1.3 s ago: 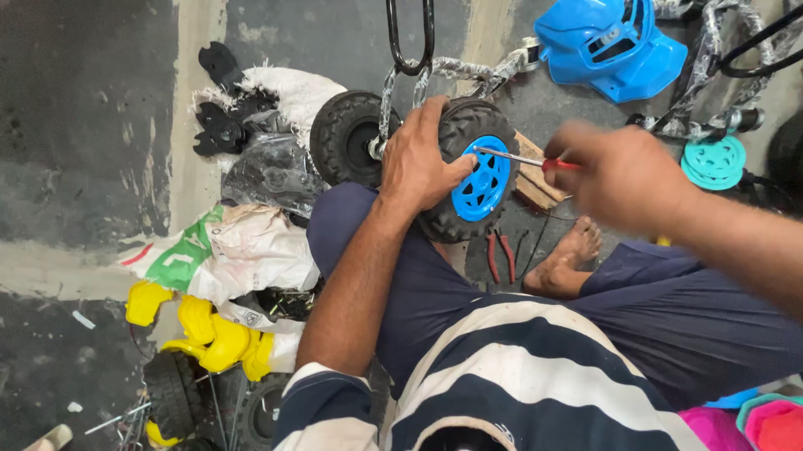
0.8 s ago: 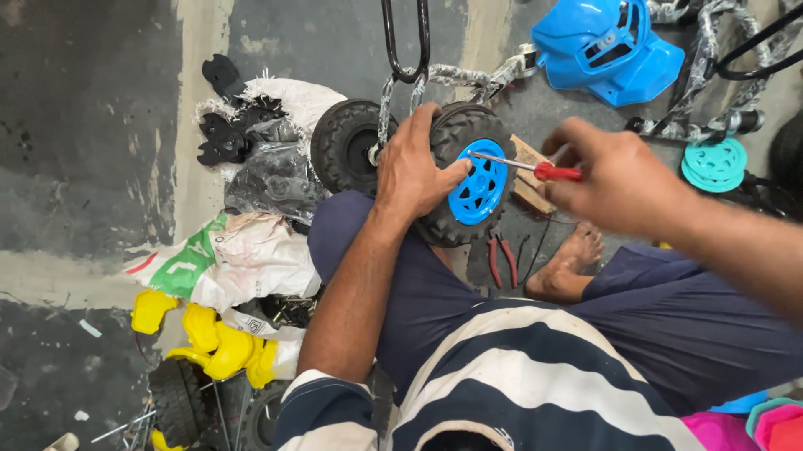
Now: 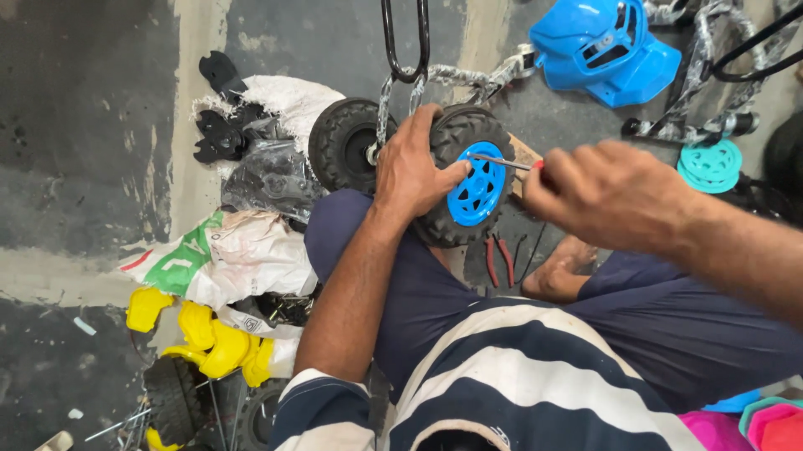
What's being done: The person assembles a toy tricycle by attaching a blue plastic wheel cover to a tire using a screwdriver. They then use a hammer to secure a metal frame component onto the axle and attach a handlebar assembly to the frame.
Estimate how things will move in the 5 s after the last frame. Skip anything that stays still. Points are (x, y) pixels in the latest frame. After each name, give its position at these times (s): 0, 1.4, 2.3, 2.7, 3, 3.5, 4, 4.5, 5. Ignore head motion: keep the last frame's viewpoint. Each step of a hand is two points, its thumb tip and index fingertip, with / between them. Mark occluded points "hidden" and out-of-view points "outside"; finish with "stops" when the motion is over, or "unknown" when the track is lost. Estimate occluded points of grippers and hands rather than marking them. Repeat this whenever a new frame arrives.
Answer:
red-handled screwdriver: (532, 167) (521, 168) (536, 179) (511, 115) (494, 98) (493, 115) (528, 181) (528, 187) (528, 194)
left hand: (465, 164)/(436, 107) (458, 162)/(424, 102) (447, 160)/(407, 115) (454, 218)/(388, 191) (458, 164)/(423, 88) (464, 157)/(432, 101) (474, 172)/(462, 104) stops
right hand: (563, 192)/(549, 172) (552, 186)/(537, 174) (516, 195)/(530, 178) (491, 144)/(508, 113) (476, 129)/(493, 93) (472, 151)/(488, 107) (547, 208)/(539, 185) (549, 215)/(538, 191) (543, 205)/(534, 186)

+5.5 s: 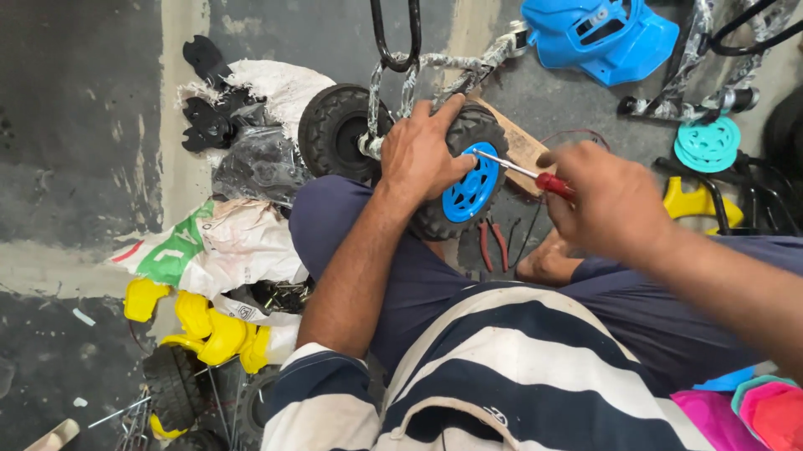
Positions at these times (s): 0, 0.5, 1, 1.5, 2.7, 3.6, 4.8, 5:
red-handled screwdriver: (537, 178) (531, 176) (531, 176) (529, 177) hidden (529, 229) stops
tricycle frame with wheels: (417, 106) (415, 105) (422, 107) (421, 109) (442, 99) (428, 122) (464, 24) (443, 30)
left hand: (468, 159)/(457, 91) (470, 161)/(458, 94) (472, 164)/(460, 97) (472, 161)/(459, 95) (490, 141)/(452, 85) outside/(444, 7) outside outside
right hand: (550, 195)/(544, 167) (538, 194)/(535, 176) (552, 202)/(550, 175) (540, 196)/(543, 180) (553, 207)/(550, 203) (515, 192)/(517, 178) (536, 170)/(541, 123) (511, 177)/(509, 140)

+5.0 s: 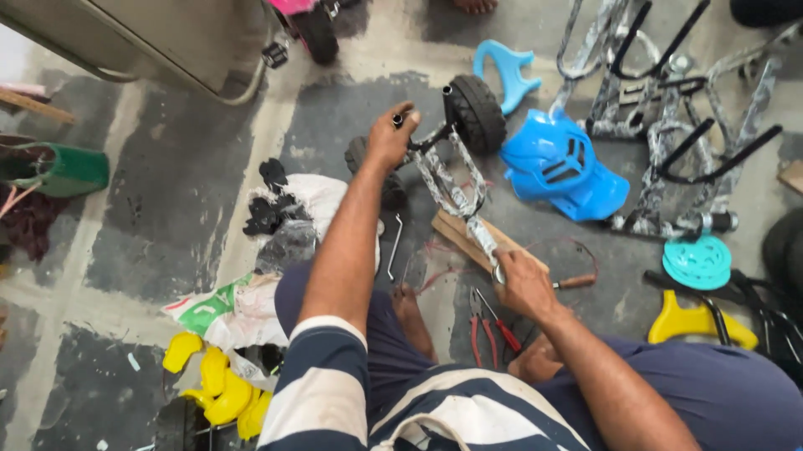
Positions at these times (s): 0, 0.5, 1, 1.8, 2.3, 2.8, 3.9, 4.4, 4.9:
tricycle frame with wheels: (444, 170) (430, 158) (442, 174) (453, 180) (458, 209) (460, 174) (456, 162) (477, 200) (477, 200)
wooden block: (487, 246) (487, 246) (487, 246) (502, 234) (497, 249) (536, 252) (526, 259) (522, 250) (522, 267)
left hand: (418, 116)/(408, 105) (466, 249)/(476, 246) (474, 240)/(478, 242) (476, 232)/(484, 241) (473, 228)/(483, 242) (507, 231)/(526, 238) (505, 216)/(514, 227) (506, 296)/(536, 285) outside
right hand: (498, 281)/(496, 250) (467, 272)/(484, 224) (535, 315)/(542, 275) (538, 293)/(554, 245) (518, 268)/(532, 211) (534, 273)/(558, 213) (515, 291)/(553, 232) (541, 266)/(564, 223) (545, 260)/(573, 223)

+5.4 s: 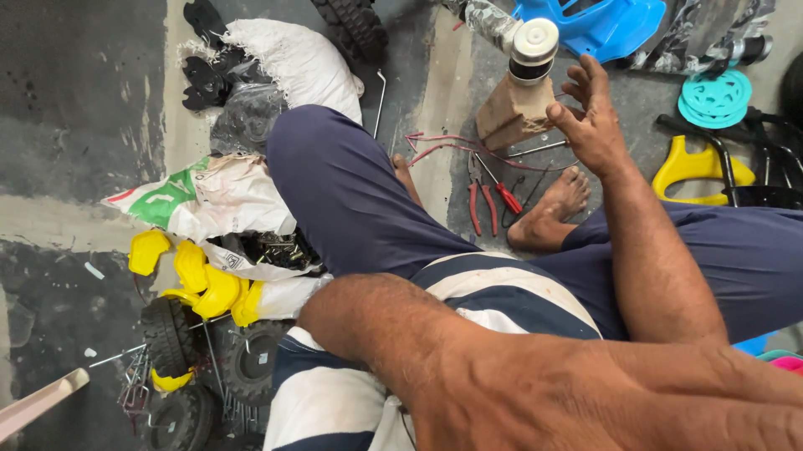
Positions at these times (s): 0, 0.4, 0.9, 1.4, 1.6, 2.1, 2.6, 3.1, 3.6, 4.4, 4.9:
left hand: outside/(767, 430) (638, 450)/(700, 414) (490, 312)/(517, 276) (206, 241)/(216, 237) (232, 228)/(243, 228) (354, 164)/(360, 149) (480, 203)/(479, 192) (494, 184)/(492, 174) (335, 176)/(332, 172) (317, 250)/(288, 246) (272, 305)/(256, 302)
right hand: (549, 110)/(588, 57) (548, 108)/(588, 56) (581, 87)/(593, 60) (546, 159)/(555, 141) (544, 157)/(552, 141) (730, 258)/(761, 249) (543, 351)/(546, 339) (540, 360)/(547, 357) (555, 367)/(562, 366) (584, 225)/(595, 225) (568, 291)/(577, 292)

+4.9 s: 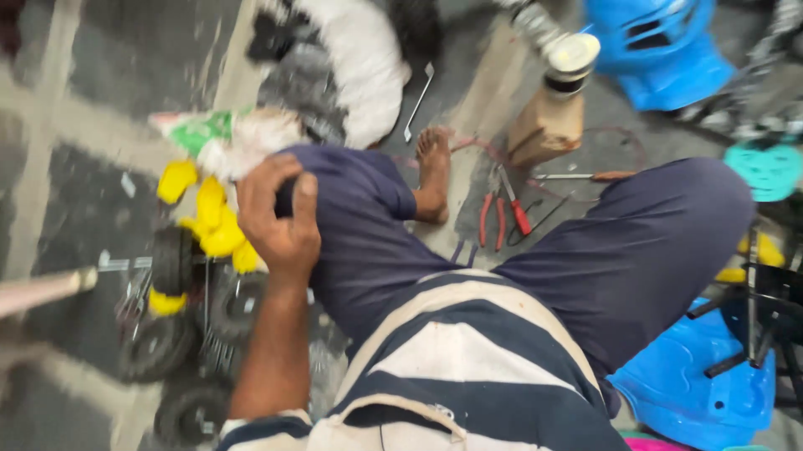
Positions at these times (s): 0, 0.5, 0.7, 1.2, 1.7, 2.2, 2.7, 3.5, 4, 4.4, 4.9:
tricycle frame with wheels: (527, 19) (527, 19) (527, 19) outside (484, 2) outside outside outside outside outside outside
hammer with wooden handle: hidden hidden hidden (718, 275) (605, 95) (611, 84) (623, 41) (596, 87) (619, 50) (595, 75) (652, 140)
left hand: (313, 177)/(299, 171) (526, 137)/(506, 84) (585, 129)/(541, 74) (589, 124)/(553, 101) (593, 130)/(564, 105) (589, 126)/(557, 104) (588, 122)/(554, 107) (585, 118)/(553, 100) (582, 110)/(550, 91) (576, 100)/(547, 83) (562, 122)/(560, 49)
right hand: (593, 299)/(603, 303) (594, 353)/(600, 362) (613, 369)/(615, 378) (700, 271)/(701, 263) (592, 112)/(613, 54) (598, 82)/(611, 38) (602, 75)/(624, 10) (585, 111)/(597, 55) (596, 89)/(623, 23) (575, 101)/(594, 49) (614, 147)/(650, 126)

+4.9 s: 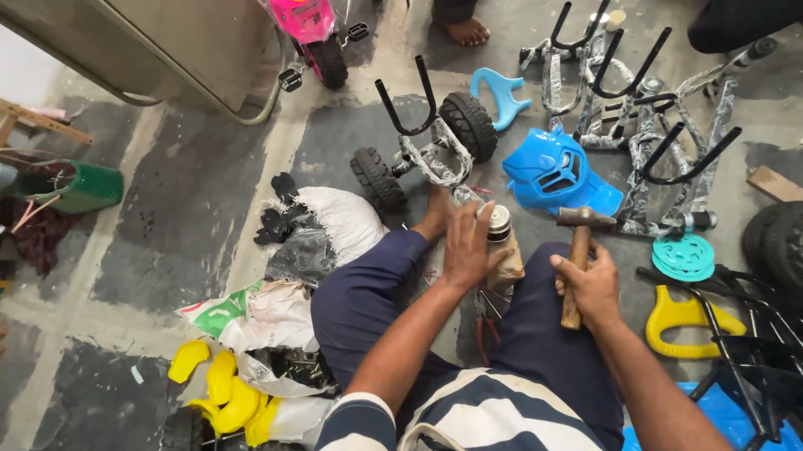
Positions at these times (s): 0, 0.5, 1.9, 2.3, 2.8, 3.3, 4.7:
tricycle frame with wheels: (434, 157) (434, 143) (440, 148) (406, 117) (393, 113) (381, 110) (406, 124)
left hand: (509, 251)/(489, 205) (484, 209)/(477, 167) (453, 115)/(453, 112) (364, 57)/(362, 49) unknown

